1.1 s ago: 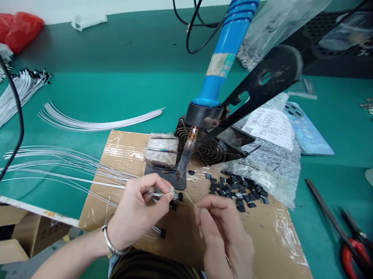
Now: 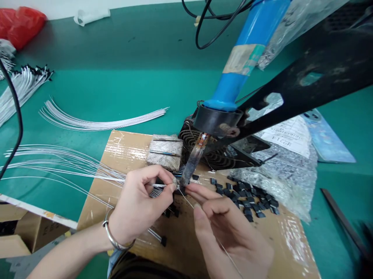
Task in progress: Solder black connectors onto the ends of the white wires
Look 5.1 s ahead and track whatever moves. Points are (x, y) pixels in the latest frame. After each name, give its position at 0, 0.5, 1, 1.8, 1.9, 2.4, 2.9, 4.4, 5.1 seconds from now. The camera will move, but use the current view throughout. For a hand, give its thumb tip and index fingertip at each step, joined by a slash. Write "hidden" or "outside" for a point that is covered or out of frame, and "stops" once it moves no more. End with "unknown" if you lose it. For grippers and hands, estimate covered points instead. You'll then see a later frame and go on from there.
right hand: (195, 204)/(197, 222) (197, 202)/(199, 222) (197, 203)/(198, 222) (198, 203)/(200, 221) (197, 203)/(197, 221) (194, 203)/(196, 221) (193, 202)/(195, 220) (189, 203)/(193, 218) (190, 202)/(192, 216)

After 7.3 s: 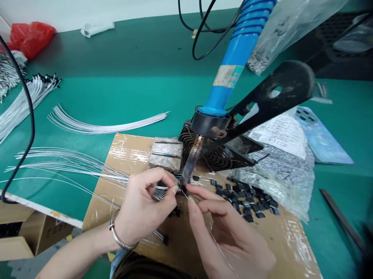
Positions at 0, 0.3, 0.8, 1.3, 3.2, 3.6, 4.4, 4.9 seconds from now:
thin silver solder wire: (212, 236) (212, 236) (212, 237) (211, 237) (286, 228) (230, 266) (212, 251) (211, 250)
small bunch of white wires: hidden hidden hidden hidden (113, 114) (114, 204) (106, 195) (103, 183)
left hand: (173, 188)/(176, 196) (173, 189)/(176, 196) (172, 188)/(176, 195) (172, 189)/(176, 198) (116, 112)/(117, 118) (116, 203)/(107, 207) (131, 209)/(121, 214) (169, 220)/(169, 229)

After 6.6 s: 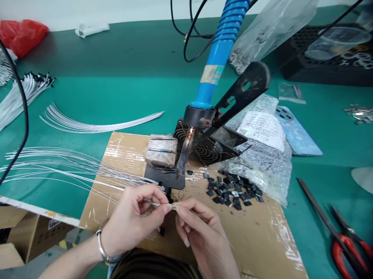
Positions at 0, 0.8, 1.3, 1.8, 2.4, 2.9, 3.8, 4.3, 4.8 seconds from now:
thin silver solder wire: (210, 225) (209, 229) (209, 230) (207, 231) (210, 228) (210, 229) (225, 225) (239, 223) (225, 228)
small bunch of white wires: (94, 181) (94, 184) (94, 185) (93, 188) (94, 188) (94, 189) (93, 190) (93, 188) (95, 184)
small black connector: (189, 173) (189, 173) (189, 173) (189, 173) (189, 173) (189, 173) (189, 174) (197, 188) (185, 201)
left hand: (169, 206)/(167, 213) (168, 202)/(167, 210) (167, 200)/(168, 210) (169, 199)/(164, 204) (169, 202)/(165, 210) (167, 200)/(166, 211) (167, 199)/(170, 205) stops
right hand: (179, 205)/(174, 215) (180, 203)/(172, 211) (180, 203)/(174, 214) (176, 203)/(170, 204) (179, 205)/(173, 215) (181, 206)/(173, 208) (193, 173)/(189, 175) (197, 187)/(198, 189) (186, 193)/(185, 197)

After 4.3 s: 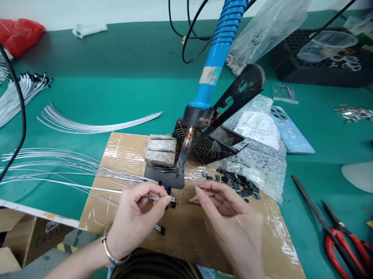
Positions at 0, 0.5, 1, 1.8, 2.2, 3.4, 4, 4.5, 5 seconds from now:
thin silver solder wire: (238, 220) (224, 225) (216, 229) (209, 209) (202, 210) (212, 214) stops
small bunch of white wires: (93, 188) (95, 184) (97, 181) (98, 178) (99, 175) (100, 168) stops
small black connector: (196, 187) (186, 199) (176, 199) (181, 196) (179, 189) (179, 178) stops
left hand: (166, 196)/(169, 203) (167, 196)/(168, 203) (170, 197)/(170, 204) (174, 194)/(172, 201) (172, 188)/(171, 193) (171, 176)/(173, 181) stops
right hand: (196, 186)/(198, 187) (186, 192)/(185, 195) (178, 194)/(176, 196) (206, 196)/(185, 186) (203, 199)/(202, 221) (192, 189)/(196, 205) stops

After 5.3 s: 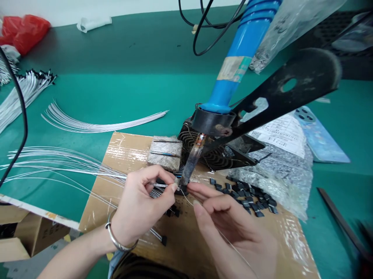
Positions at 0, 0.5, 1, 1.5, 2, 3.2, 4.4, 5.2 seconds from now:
right hand: (194, 199)/(198, 219) (196, 200)/(198, 219) (193, 199)/(197, 218) (194, 200)/(197, 219) (193, 199)/(197, 218) (192, 198)/(195, 217) (191, 198)/(193, 215) (190, 198)/(193, 213)

